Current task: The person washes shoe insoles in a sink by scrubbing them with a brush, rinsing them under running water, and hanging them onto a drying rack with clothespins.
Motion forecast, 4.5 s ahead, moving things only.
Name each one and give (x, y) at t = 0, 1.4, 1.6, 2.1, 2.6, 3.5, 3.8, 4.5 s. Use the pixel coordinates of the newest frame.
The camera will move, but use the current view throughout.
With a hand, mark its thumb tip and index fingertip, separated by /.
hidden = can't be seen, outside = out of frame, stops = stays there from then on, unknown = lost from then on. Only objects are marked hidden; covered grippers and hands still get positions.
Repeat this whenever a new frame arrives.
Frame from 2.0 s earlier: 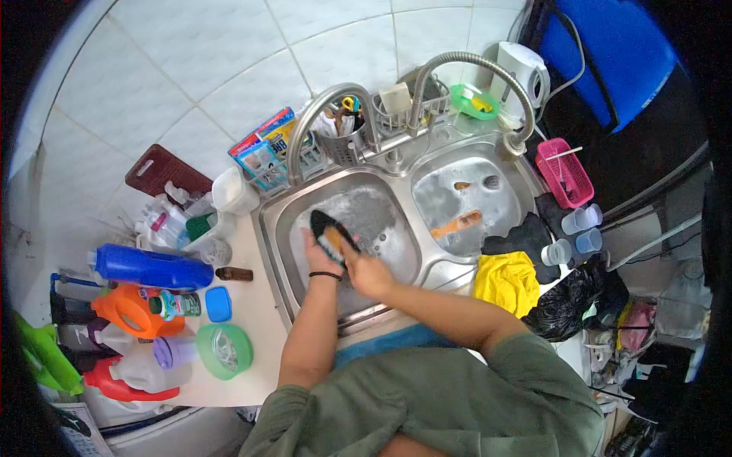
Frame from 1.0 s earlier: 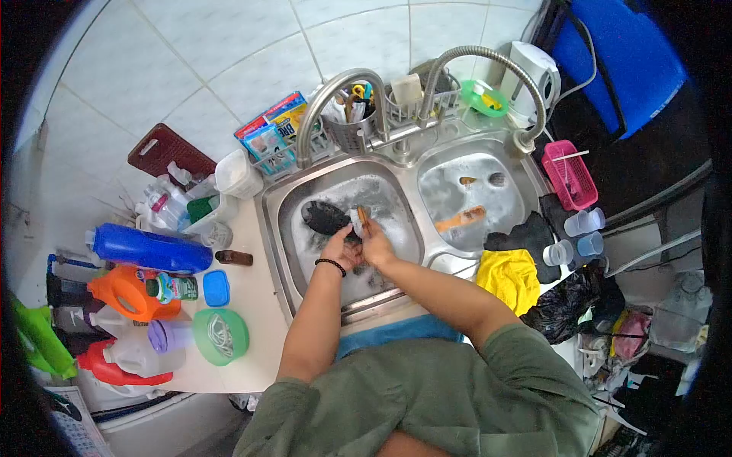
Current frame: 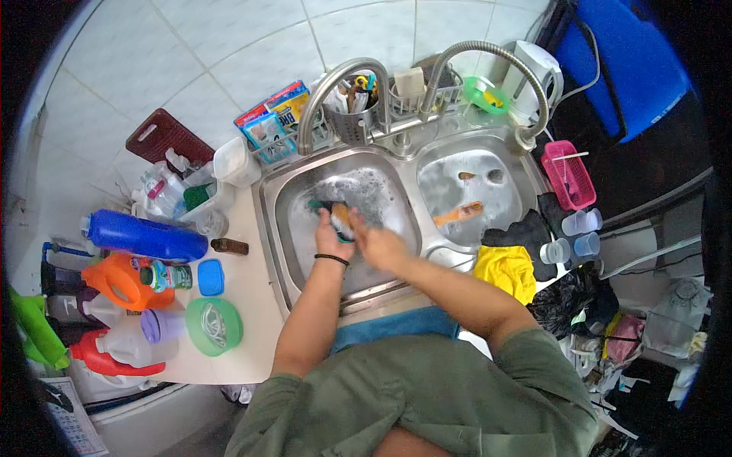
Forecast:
black and green insole: (334, 219) (332, 218) (324, 225) (323, 219) (340, 213) (330, 192) (319, 184) (321, 206)
wooden scrub brush with white bristles: (342, 218) (337, 214) (329, 237) hidden hidden (374, 194) stops
left hand: (323, 209)/(344, 205) (316, 210)/(335, 206) (304, 215)/(327, 209) (313, 203)/(311, 206) (314, 191)/(322, 188) (300, 151)/(312, 161) (304, 183)/(312, 175) (331, 168)/(330, 158)
right hand: (358, 240)/(352, 214) (351, 236)/(344, 204) (347, 252)/(337, 233) (357, 159)/(365, 136) (353, 184)/(355, 168) (328, 207)/(339, 180) (312, 189)/(324, 163) (311, 226)/(305, 213)

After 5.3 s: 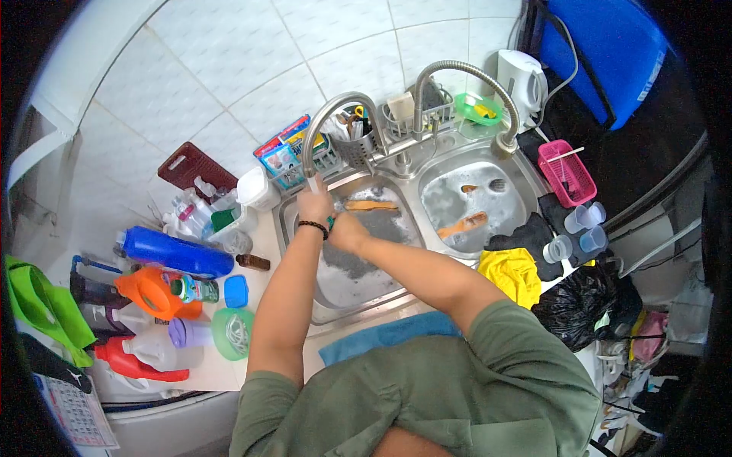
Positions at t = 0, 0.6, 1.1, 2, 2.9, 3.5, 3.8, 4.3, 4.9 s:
black and green insole: (332, 222) (302, 227) (292, 213) (325, 230) (320, 205) (308, 234) (348, 232) (321, 223) (346, 208)
left hand: (319, 171)/(327, 188) (266, 198)/(284, 193) (259, 196)/(281, 186) (299, 202)/(303, 197) (301, 169)/(296, 171) (276, 202)/(287, 199) (321, 188)/(327, 188) (314, 212)/(332, 215) (357, 215)/(341, 213)
right hand: (321, 234)/(329, 222) (344, 208)/(357, 205) (295, 217)/(292, 191) (305, 193)/(309, 190) (329, 215)/(335, 215) (299, 197)/(295, 204) (332, 207)/(335, 173) (327, 215)/(318, 206) (342, 177)/(327, 197)

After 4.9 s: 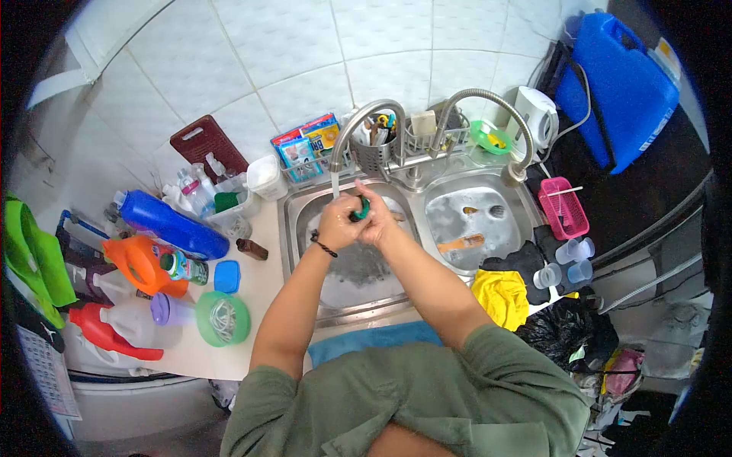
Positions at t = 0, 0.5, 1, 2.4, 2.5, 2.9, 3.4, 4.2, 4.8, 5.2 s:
black and green insole: (360, 209) (346, 207) (361, 215) hidden hidden hidden (336, 246) (119, 193) (41, 231) (24, 266)
left hand: (370, 217)/(355, 213) (337, 199)/(345, 197) (359, 191)/(350, 174) (325, 199)/(333, 212) (322, 205)/(332, 217) (313, 230)/(326, 237) (315, 214)/(325, 226) (70, 191)/(65, 182) unknown
right hand: (361, 178)/(342, 195) (348, 176)/(345, 185) (385, 139)/(373, 162) (349, 245)/(353, 242) (353, 246)/(354, 243) (352, 253)/(353, 253) (336, 257)/(340, 239) (83, 140)/(96, 125) unknown

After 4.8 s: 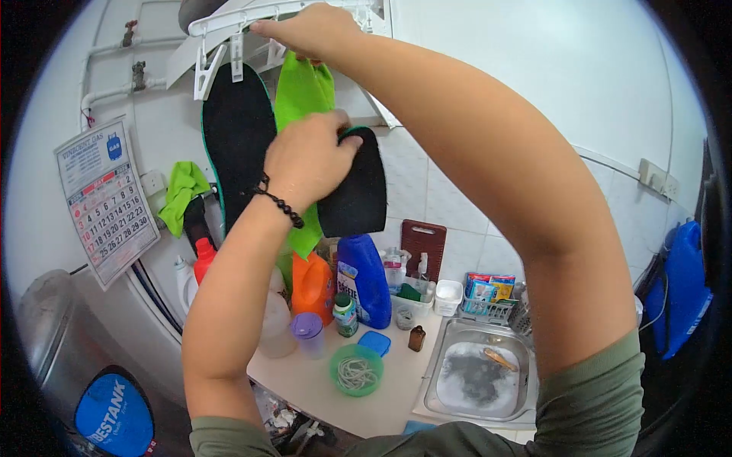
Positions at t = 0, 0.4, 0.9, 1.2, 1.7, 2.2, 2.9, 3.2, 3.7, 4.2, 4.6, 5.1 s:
black and green insole: (355, 189) (260, 169) (269, 157) (285, 144) (300, 213) stops
flat wooden-handled paintbrush: (549, 400) (549, 400) (549, 400) (549, 400) (549, 400) (549, 400) (549, 400) (547, 400) (543, 401) (580, 280) (552, 280) (548, 282)
white clothespin drying hanger: (269, 16) (246, 28) (243, 29) (244, 43) hidden hidden hidden hidden hidden hidden hidden hidden
left hand: (358, 139)/(342, 129) (249, 111)/(247, 113) (259, 66)/(247, 64) (267, 54)/(256, 51) (355, 376)/(354, 353) (379, 403)/(360, 379) (432, 444)/(431, 431) (433, 442)/(432, 429) (447, 424)/(452, 413) (463, 411)/(468, 401) (456, 407)/(459, 396) (503, 364)/(512, 351)
right hand: (265, 32)/(300, 32) (269, 26)/(289, 37) (266, 22)/(279, 31) (267, 31)/(288, 48) (367, 326)/(366, 320) (376, 395)/(375, 387) (511, 374)/(510, 373) (543, 383)/(541, 379) (544, 403)/(545, 392) (581, 286)/(585, 282) (541, 289)/(544, 282) (568, 301)/(565, 302)

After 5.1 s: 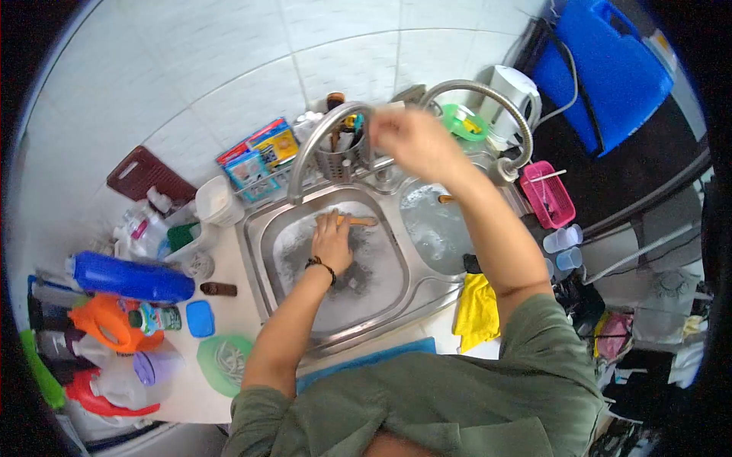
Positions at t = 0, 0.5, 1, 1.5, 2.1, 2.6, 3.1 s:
wooden scrub brush with white bristles: (352, 221) (332, 221) (302, 221) (265, 77) (319, 91) (333, 90) (333, 90)
slim brown wooden brush: (446, 199) (437, 190) (417, 172) (365, 102) (381, 148) (421, 157) (425, 208)
left hand: (345, 240)/(347, 217) (322, 284)/(326, 270) (290, 242)/(291, 214) (252, 85)/(244, 48) (315, 103)/(323, 60) (300, 75)/(275, 46) (379, 222)/(388, 198)
right hand: (380, 132)/(376, 133) (455, 226)/(459, 219) (447, 181)/(444, 169) (354, 98)/(359, 89) (385, 139)/(383, 137) (415, 170)/(420, 159) (444, 217)/(448, 222)

